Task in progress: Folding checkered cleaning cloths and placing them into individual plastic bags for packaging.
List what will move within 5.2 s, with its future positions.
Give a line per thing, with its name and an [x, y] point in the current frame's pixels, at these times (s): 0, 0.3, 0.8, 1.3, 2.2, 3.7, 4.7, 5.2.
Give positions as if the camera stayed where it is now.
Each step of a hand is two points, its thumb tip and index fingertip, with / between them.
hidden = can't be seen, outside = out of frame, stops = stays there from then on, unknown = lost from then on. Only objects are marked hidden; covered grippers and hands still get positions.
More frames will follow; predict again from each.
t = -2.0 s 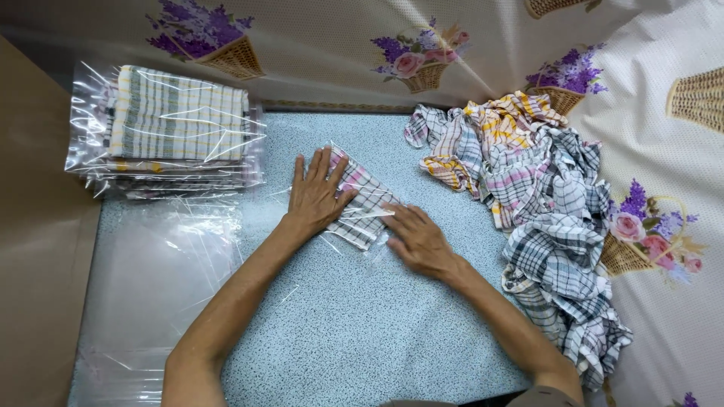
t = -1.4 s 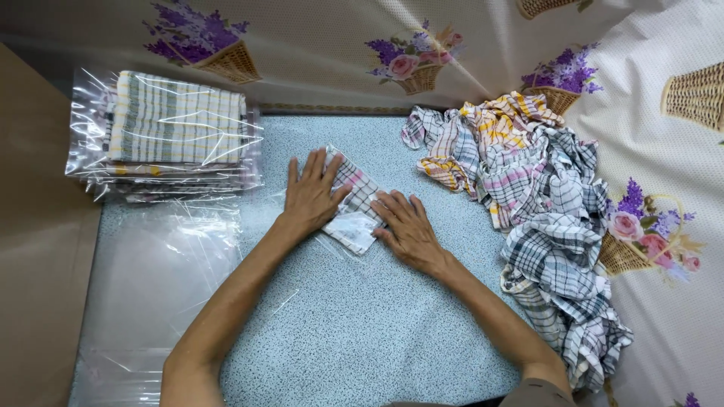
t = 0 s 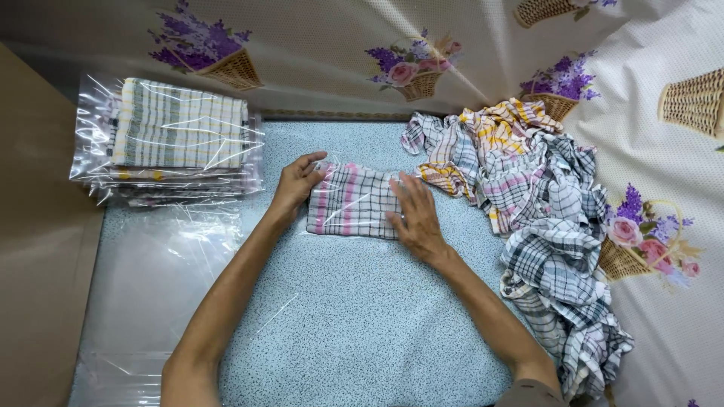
pink-striped checkered cloth in clear plastic bag: [354, 202] [340, 191] [173, 134] [177, 144] stops
left hand: [324, 173]/[324, 151] [313, 163]/[320, 135] [99, 95]/[62, 40] [227, 128]/[203, 103] [388, 171]/[379, 151] [367, 152]/[368, 159] [368, 162]/[367, 153] [418, 185]/[430, 154]
right hand: [387, 214]/[389, 181] [417, 189]/[416, 169] [407, 193]/[412, 172] [404, 196]/[409, 174] [409, 197]/[406, 187] [446, 173]/[441, 160] [441, 177]/[440, 175] [429, 181]/[425, 170]

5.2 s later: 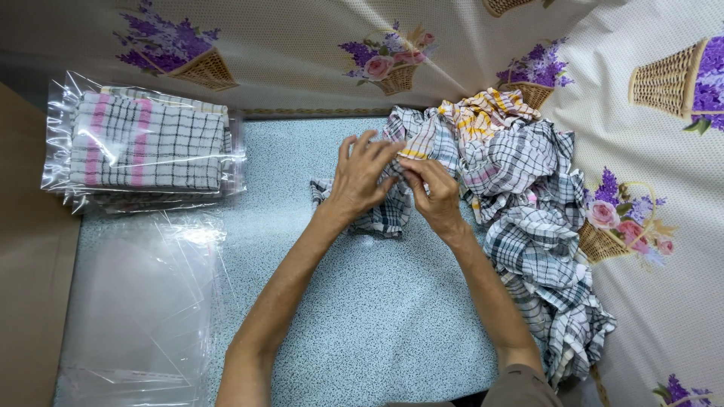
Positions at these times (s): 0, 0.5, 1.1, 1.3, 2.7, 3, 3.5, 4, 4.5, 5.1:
white checkered cloth with dark green stripes: [368, 194] [370, 173] [375, 170] [396, 237] [337, 225] stops
left hand: [396, 177]/[405, 145] [349, 123]/[351, 123] [267, 123]/[272, 120] [242, 242]/[265, 226] [338, 172]/[352, 150] [366, 179]/[358, 155] [364, 180]/[373, 165] [373, 182]/[364, 156] stops
right hand: [406, 172]/[401, 162] [415, 175]/[411, 169] [540, 166]/[544, 162] [615, 224]/[624, 226] [409, 167]/[408, 154] [364, 228]/[357, 216] [393, 187]/[384, 175] [378, 164]/[381, 162] [407, 158]/[415, 140] [392, 170]/[381, 161]

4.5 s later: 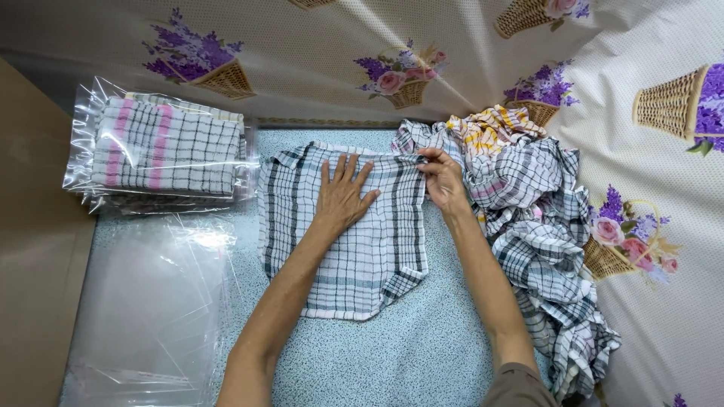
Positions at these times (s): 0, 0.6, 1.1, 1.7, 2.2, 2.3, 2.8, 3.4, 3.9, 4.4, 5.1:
white checkered cloth with dark green stripes: [343, 231] [344, 231] [344, 231] [345, 224] [345, 223] [344, 222] [342, 216] [347, 209] [346, 211] [351, 204] [355, 199]
left hand: [380, 190]/[370, 165] [380, 191]/[371, 165] [379, 190]/[378, 171] [313, 157]/[300, 140] [351, 191]/[364, 184] [390, 233]/[398, 232] [410, 244]/[415, 244] [384, 197]/[385, 158] [385, 202]/[397, 165] [342, 198]/[365, 183] [342, 210]/[357, 197]
right hand: [416, 169]/[425, 152] [401, 181]/[390, 172] [409, 162]/[401, 151] [379, 191]/[382, 165] [398, 186]/[393, 173] [399, 185]/[394, 173] [399, 187]/[394, 176] [396, 192]/[396, 169] [392, 186]/[390, 183] [422, 166]/[416, 165] [412, 180]/[411, 175]

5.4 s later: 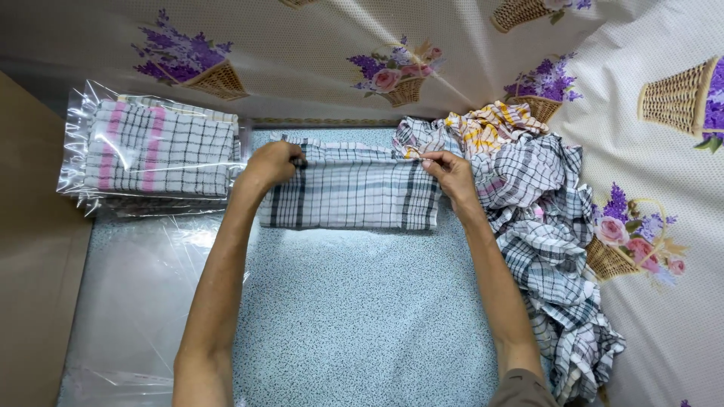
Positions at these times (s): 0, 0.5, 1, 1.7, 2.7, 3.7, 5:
white checkered cloth with dark green stripes: [351, 190] [351, 180] [343, 176] [345, 184] [357, 198] [353, 240] [343, 193]
left hand: [288, 174]/[303, 166] [281, 147]/[288, 140] [333, 164]/[344, 144] [334, 177]/[328, 155] [323, 198]/[322, 171] [381, 238]/[386, 222] [364, 222]/[371, 230]
right hand: [421, 169]/[422, 158] [418, 157]/[413, 149] [368, 163]/[374, 136] [373, 186]/[383, 160] [439, 185]/[441, 172] [441, 180]/[439, 174] [372, 238]/[376, 193]

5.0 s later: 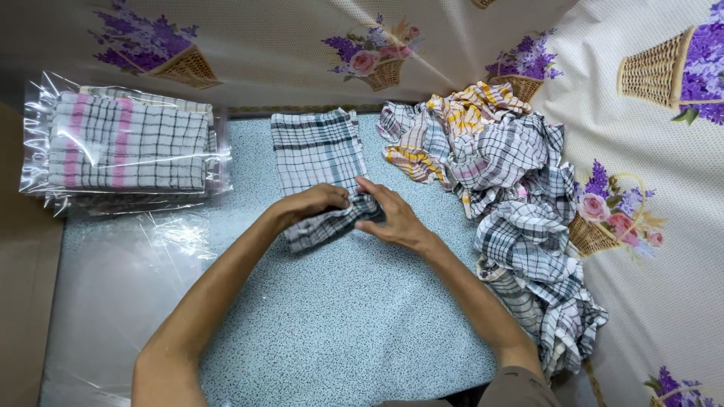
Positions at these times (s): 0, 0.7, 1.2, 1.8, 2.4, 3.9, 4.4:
white checkered cloth with dark green stripes: [325, 181] [324, 177] [325, 172] [324, 175] [322, 176] [332, 197] [333, 202]
left hand: [347, 209]/[355, 217] [302, 209]/[297, 163] [294, 204]/[287, 162] [289, 223]/[302, 201] [340, 224]/[336, 195] [279, 204]/[286, 204] [278, 210]/[285, 210]
right hand: [356, 226]/[358, 180] [367, 196]/[369, 178] [375, 191]/[376, 178] [372, 206]/[368, 193] [325, 256]/[318, 210] [376, 197]/[361, 189] [378, 214]/[369, 211]

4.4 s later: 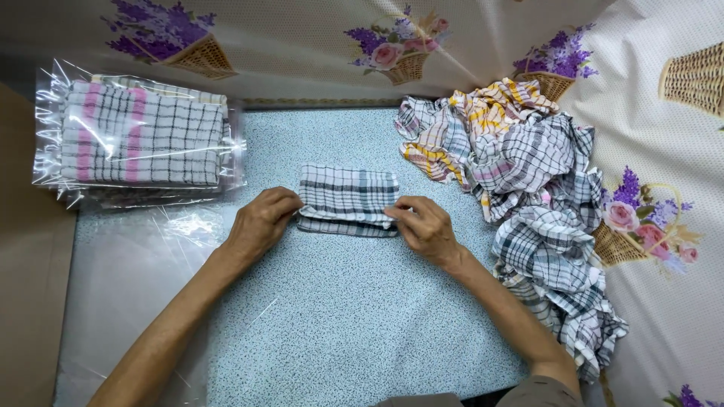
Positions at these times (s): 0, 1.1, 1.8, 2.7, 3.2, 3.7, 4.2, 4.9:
white checkered cloth with dark green stripes: [348, 200] [345, 204] [391, 220] [398, 209] stops
left hand: [293, 208]/[300, 208] [348, 211]/[342, 182] [389, 302]/[390, 263] [220, 267]/[211, 235] [216, 264]/[212, 237] stops
right hand: [396, 215]/[386, 212] [335, 229]/[344, 188] [373, 187]/[364, 164] [443, 184]/[444, 146] [393, 179]/[399, 166] [393, 171]/[383, 152] [387, 173]/[379, 157] [388, 168]/[376, 156]

